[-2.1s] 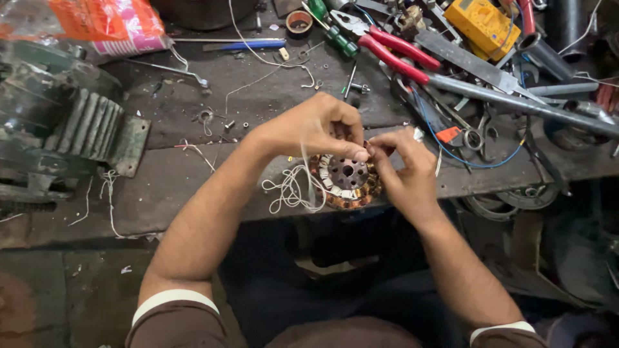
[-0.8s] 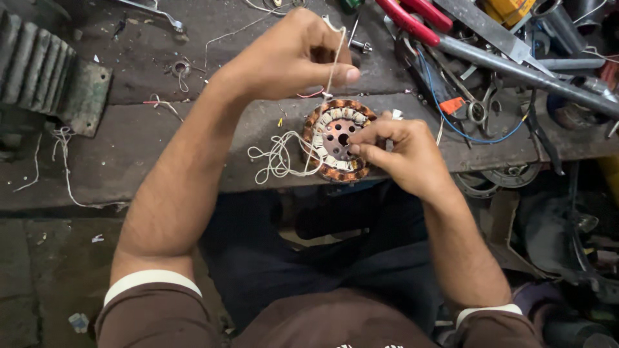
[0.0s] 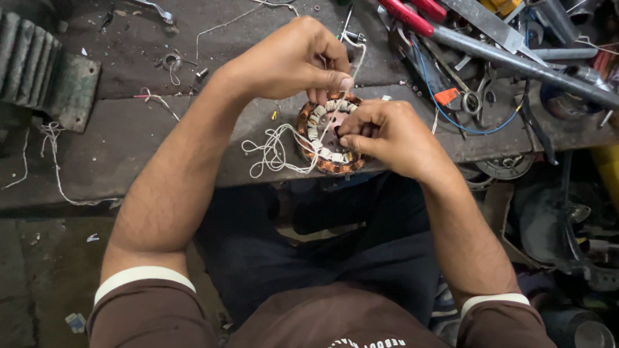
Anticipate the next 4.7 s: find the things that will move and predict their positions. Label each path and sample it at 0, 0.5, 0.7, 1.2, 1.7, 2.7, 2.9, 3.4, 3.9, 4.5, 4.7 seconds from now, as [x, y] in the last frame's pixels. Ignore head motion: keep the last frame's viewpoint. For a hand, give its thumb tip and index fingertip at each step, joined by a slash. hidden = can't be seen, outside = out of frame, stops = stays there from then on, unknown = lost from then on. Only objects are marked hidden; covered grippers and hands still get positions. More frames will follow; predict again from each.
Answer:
left hand: [352, 86]/[345, 85] [356, 89]/[352, 88] [361, 89]/[358, 86] [358, 86]/[354, 85] [358, 86]/[356, 82] [359, 82]/[357, 83] [359, 84]/[357, 83] [357, 83]/[355, 82] [352, 93]/[352, 89] [337, 106]/[341, 98] [342, 99]/[346, 92]
right hand: [347, 143]/[346, 134] [343, 141]/[343, 133] [344, 138]/[346, 135] [348, 135]/[353, 137] [353, 131]/[359, 133] [349, 132]/[354, 137] [349, 132]/[356, 136] [348, 127]/[358, 132] [343, 138]/[353, 134] [366, 157]/[365, 147] [363, 162]/[358, 147]

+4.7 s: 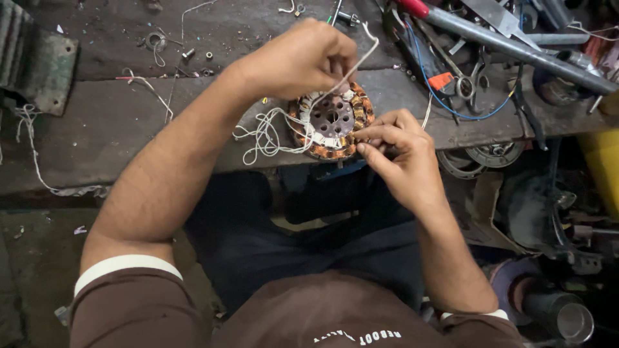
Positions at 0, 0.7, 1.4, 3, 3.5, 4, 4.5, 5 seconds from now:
white lacing string: [271, 135] [270, 134] [274, 134] hidden hidden [463, 200] [416, 206] [453, 220]
left hand: [342, 85]/[346, 77] [341, 100]/[346, 94] [343, 96]/[345, 90] unknown
right hand: [363, 150]/[359, 134] [355, 156]/[355, 144] [356, 148]/[361, 144] [492, 259]/[491, 266] [456, 195]/[461, 184] [542, 224]/[523, 247] [528, 265]/[530, 269] [366, 167]/[381, 154]

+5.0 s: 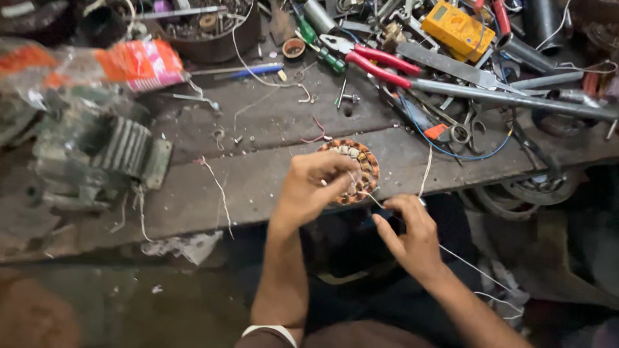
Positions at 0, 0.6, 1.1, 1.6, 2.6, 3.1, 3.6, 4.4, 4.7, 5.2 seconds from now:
white lacing string: [455, 256] [447, 253] [443, 257] [439, 257] [434, 248] [361, 196] [362, 198] [374, 224] [363, 228] [376, 218]
thin dark needle tool: hidden hidden hidden hidden hidden hidden hidden hidden [365, 267] [383, 259]
left hand: [352, 181]/[358, 173] [353, 175]/[357, 165] [337, 169]/[293, 116] [329, 154]/[315, 117] [339, 182]/[341, 173] [332, 176]/[330, 171] [332, 189]/[331, 181] [339, 184]/[338, 179] [352, 179]/[348, 168] [350, 173]/[344, 135]
right hand: [378, 218]/[388, 206] [370, 205]/[374, 192] [365, 200]/[366, 191] [360, 206]/[366, 198] [366, 197]/[368, 190] [372, 199]/[370, 188] [381, 204]/[378, 210] [393, 265]/[394, 272] [379, 265]/[372, 269] [414, 231]/[408, 241]

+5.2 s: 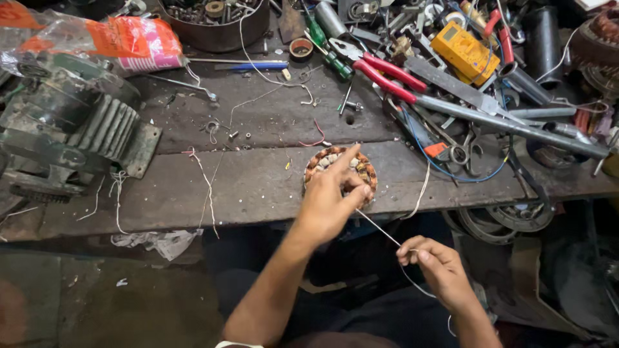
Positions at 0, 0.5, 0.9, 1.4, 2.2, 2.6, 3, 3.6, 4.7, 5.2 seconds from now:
white lacing string: [384, 232] [386, 236] [382, 233] [369, 230] [357, 215] [436, 271] [455, 281] [467, 291] [464, 297] [442, 290]
thin dark needle tool: [387, 275] [403, 269] [395, 259] [386, 249] [365, 240] [357, 220] hidden hidden hidden hidden
left hand: [366, 186]/[362, 147] [350, 195]/[354, 187] [361, 199]/[359, 193] [298, 152]/[229, 62] [314, 131]/[311, 111] [348, 199]/[359, 155] [358, 199]/[366, 186] [358, 200]/[365, 191] [350, 174]/[352, 159] [345, 202]/[343, 192]
right hand: [423, 249]/[415, 258] [417, 255]/[415, 270] [420, 259]/[414, 269] [395, 256]/[392, 259] [381, 247]/[388, 250] [360, 227]/[367, 214] [358, 218]/[363, 209] [361, 218]/[364, 210] [358, 220]/[365, 211] [355, 225]/[357, 223]

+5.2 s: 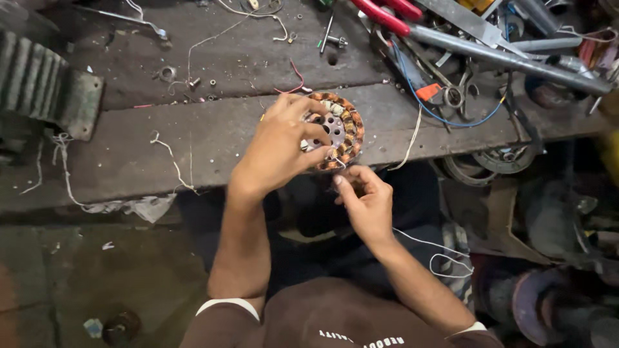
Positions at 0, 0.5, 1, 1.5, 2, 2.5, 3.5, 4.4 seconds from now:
white lacing string: [426, 244] [339, 177] [332, 171] [405, 247] [398, 241] [400, 242] [411, 232] [369, 187]
left hand: [326, 154]/[325, 142] [318, 159]/[331, 147] [316, 160]/[327, 156] [319, 160]/[328, 152] [315, 156]/[321, 150] [317, 157]/[319, 149] [335, 158]/[333, 147] [342, 157]/[344, 146]
right hand: [338, 178]/[339, 177] [340, 187]/[343, 191] [342, 189]/[344, 185] [328, 178]/[335, 173] [338, 186]/[338, 188] [324, 179]/[330, 171] [314, 201]/[324, 180] [414, 190]/[403, 218]

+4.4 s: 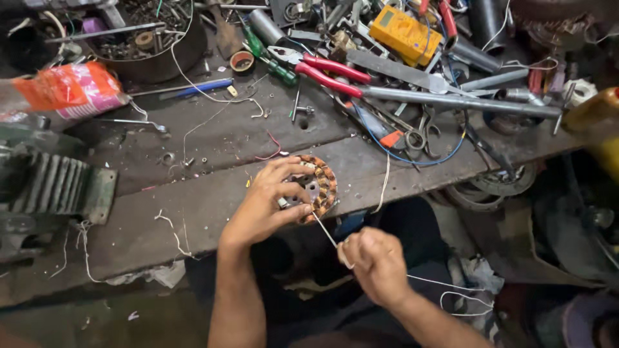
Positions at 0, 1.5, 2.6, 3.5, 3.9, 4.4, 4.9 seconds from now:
white lacing string: [329, 235] [334, 202] [317, 203] [299, 204] [292, 189] [249, 199] [228, 204]
left hand: [306, 211]/[306, 201] [319, 205]/[320, 190] [229, 168]/[217, 141] [252, 188]/[255, 171] [259, 184]/[268, 186] outside/[132, 317] [296, 226]/[280, 174]
right hand: [368, 231]/[367, 259] [348, 202]/[345, 192] [369, 212]/[365, 211] [346, 192]/[344, 187] [325, 197]/[320, 182] [349, 178]/[343, 176] [326, 202]/[321, 177]

